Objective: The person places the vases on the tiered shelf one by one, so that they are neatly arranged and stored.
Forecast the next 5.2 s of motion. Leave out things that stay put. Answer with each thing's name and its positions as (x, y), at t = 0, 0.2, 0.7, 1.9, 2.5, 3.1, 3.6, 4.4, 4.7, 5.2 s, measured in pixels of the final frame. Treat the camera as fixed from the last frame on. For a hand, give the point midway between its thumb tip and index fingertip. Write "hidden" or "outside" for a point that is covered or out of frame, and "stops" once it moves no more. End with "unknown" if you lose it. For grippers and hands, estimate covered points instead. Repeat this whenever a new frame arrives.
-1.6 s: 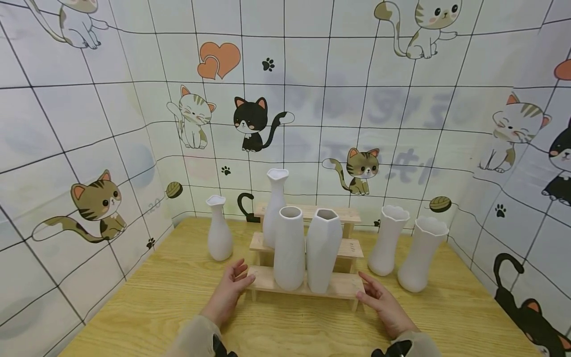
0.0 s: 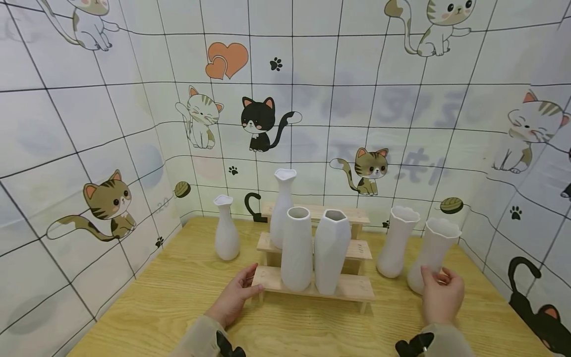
white vase with wide scalloped rim: (433, 254) (433, 254) (433, 253) (433, 258) (421, 238) (392, 221) (374, 216) (360, 212) (355, 209) (349, 207)
right hand: (438, 266) (443, 262) (434, 260) (435, 261) (418, 244) (389, 227) (372, 222) (360, 220) (356, 219) (351, 218)

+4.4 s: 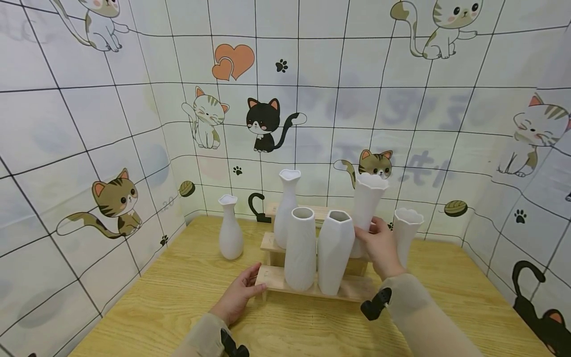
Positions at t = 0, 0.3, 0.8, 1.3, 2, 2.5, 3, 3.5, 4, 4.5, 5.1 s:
white vase with wide scalloped rim: (364, 213) (358, 210) (353, 208) (349, 206) stops
right hand: (364, 221) (360, 221) (355, 219) (353, 218) (352, 219) (353, 221) (358, 228) (373, 236) (393, 246) (408, 255) (416, 258)

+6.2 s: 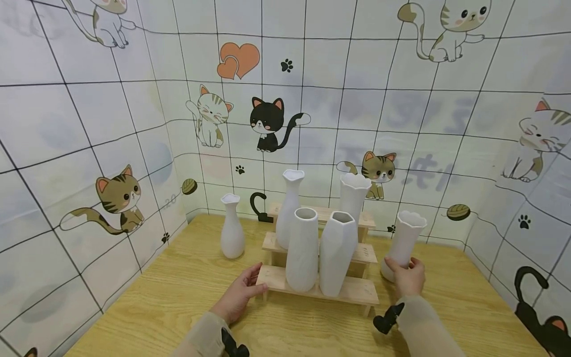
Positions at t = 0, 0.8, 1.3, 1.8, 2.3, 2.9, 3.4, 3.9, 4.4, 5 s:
white vase with wide scalloped rim: (403, 246) (403, 246) (403, 247) (408, 244) (412, 231) (412, 199) (398, 186) (382, 183) (374, 181) (367, 175)
right hand: (405, 258) (403, 255) (403, 256) (408, 253) (412, 239) (410, 209) (397, 194) (382, 191) (375, 191) (369, 191)

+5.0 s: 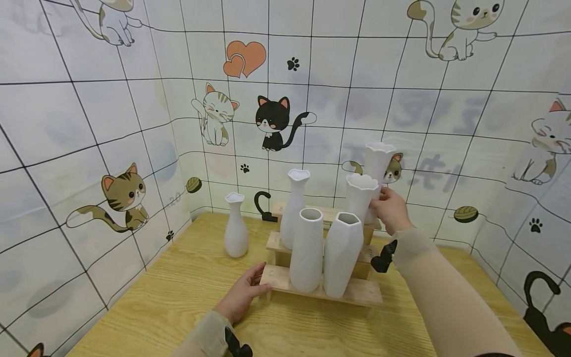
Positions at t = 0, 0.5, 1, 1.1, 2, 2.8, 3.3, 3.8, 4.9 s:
right hand: (376, 192) (373, 192) (373, 192) (372, 192) (380, 198) (401, 239) (387, 272) (379, 288) (379, 291)

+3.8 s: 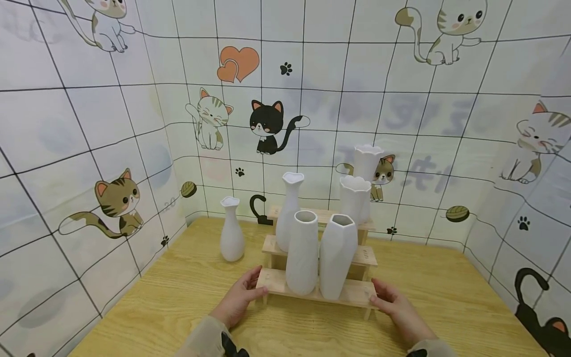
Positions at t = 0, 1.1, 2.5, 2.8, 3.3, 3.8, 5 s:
white narrow-necked bulb vase: (231, 232) (231, 232) (231, 229) (232, 230) (232, 229) (231, 230) (235, 207)
left hand: (268, 276) (246, 256) (235, 234) (235, 235) (235, 235) (236, 236) (239, 212)

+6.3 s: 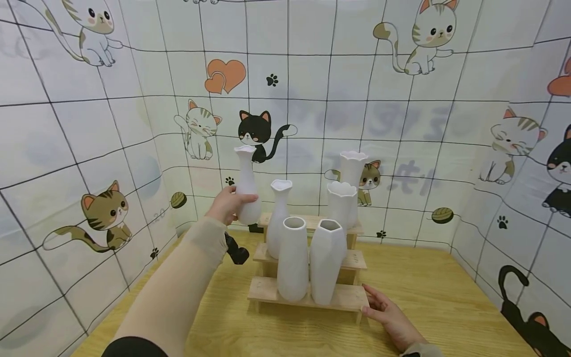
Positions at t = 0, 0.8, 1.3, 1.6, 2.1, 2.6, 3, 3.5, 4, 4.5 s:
white narrow-necked bulb vase: (247, 186) (261, 184) (266, 183) (267, 183) stops
left hand: (252, 192) (265, 190) (270, 190) (273, 191) stops

